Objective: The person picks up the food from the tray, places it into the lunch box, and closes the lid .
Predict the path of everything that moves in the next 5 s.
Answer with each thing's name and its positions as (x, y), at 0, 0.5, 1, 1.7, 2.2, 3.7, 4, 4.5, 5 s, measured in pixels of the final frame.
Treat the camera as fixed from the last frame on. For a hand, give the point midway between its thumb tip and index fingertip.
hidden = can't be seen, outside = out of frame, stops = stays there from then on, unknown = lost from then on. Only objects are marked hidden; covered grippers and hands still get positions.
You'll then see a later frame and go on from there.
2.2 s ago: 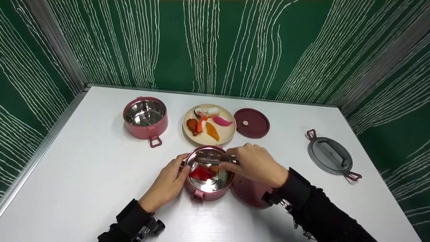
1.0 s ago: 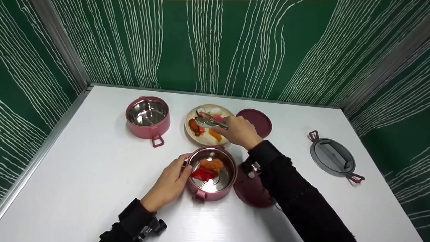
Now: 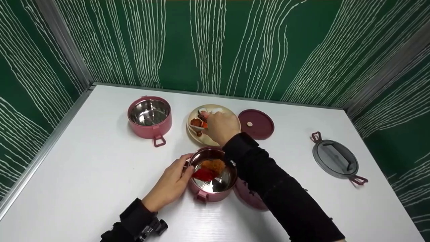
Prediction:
metal tongs: (202, 126) (201, 126) (205, 126) (201, 128) (207, 126) (230, 132) (233, 136) (237, 143) (231, 161)
brown chicken wing: (196, 126) (196, 125) (197, 126) (196, 127) (199, 128) (217, 135) (220, 139) (222, 144) (215, 165)
right hand: (215, 123) (218, 122) (217, 124) (217, 127) (221, 130) (242, 139) (247, 143) (251, 152) (247, 168)

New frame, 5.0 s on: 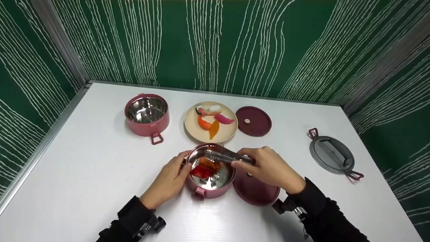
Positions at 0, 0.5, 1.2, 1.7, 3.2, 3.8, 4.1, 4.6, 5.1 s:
metal tongs: (228, 157) (226, 166) (220, 174) (220, 175) (224, 163) (234, 149) (238, 138) (241, 126) (240, 122)
brown chicken wing: (212, 162) (211, 171) (205, 177) (205, 177) (204, 181) stops
right hand: (244, 164) (241, 171) (236, 177) (235, 180) (240, 169) (245, 154) (249, 145) (252, 133) (252, 129)

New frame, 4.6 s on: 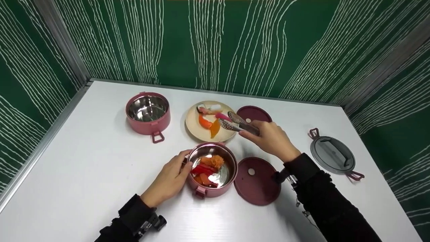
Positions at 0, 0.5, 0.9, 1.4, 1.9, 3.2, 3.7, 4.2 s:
metal tongs: (242, 125) (242, 121) (240, 121) (238, 122) (237, 122) (240, 123) (243, 128) (242, 134)
right hand: (254, 133) (254, 129) (251, 127) (250, 128) (248, 126) (252, 127) (255, 135) (255, 141)

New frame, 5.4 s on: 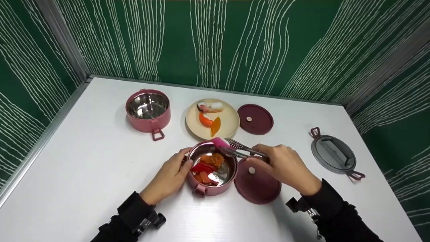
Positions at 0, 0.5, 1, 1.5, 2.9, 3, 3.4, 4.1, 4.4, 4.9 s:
metal tongs: (245, 151) (239, 164) (237, 169) (235, 170) (234, 169) (234, 169) (236, 166) (242, 160) (245, 158) (247, 158)
pink-topped sushi piece: (221, 144) (216, 159) (215, 165) (216, 173) stops
left hand: (202, 153) (202, 154) (201, 154) (201, 154) (201, 152) (202, 152) (202, 151) (167, 117) (149, 105) (135, 96)
right hand: (259, 159) (252, 168) (249, 171) (248, 171) (246, 174) (246, 173) (250, 172) (257, 168) (259, 167) (260, 166)

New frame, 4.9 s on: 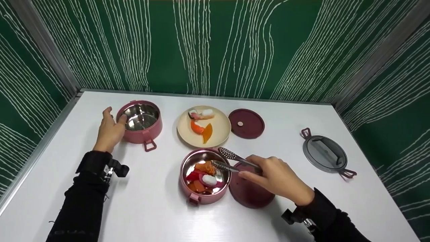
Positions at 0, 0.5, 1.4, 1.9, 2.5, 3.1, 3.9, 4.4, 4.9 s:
metal tongs: (238, 163) (240, 160) (242, 148) (240, 141) (223, 129) (211, 129) stops
pink steel-lined lunch box bowl: (140, 122) (140, 121) (146, 131) (154, 138) (156, 140) (156, 141) hidden hidden hidden
left hand: (125, 108) (129, 111) (137, 118) (145, 125) (148, 128) (144, 133) unknown
right hand: (251, 170) (253, 168) (253, 155) (251, 147) (235, 134) (224, 132) stops

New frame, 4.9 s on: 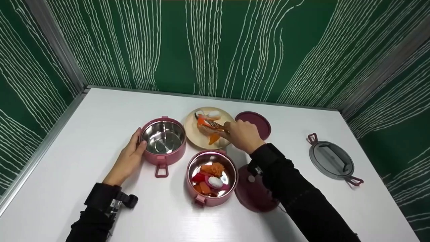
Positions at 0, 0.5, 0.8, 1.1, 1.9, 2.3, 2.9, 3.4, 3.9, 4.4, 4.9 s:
metal tongs: (217, 127) (218, 125) (215, 125) (206, 125) (183, 135) (179, 140) (178, 140) (180, 133) (196, 123) (213, 126) (229, 132)
orange salmon sushi piece: (204, 122) (203, 119) (197, 118) (187, 119) (168, 131) (166, 137) (166, 143) stops
right hand: (232, 133) (232, 130) (228, 130) (219, 130) (200, 138) (197, 141) (196, 142) (195, 136) (207, 129) (227, 133) (243, 138)

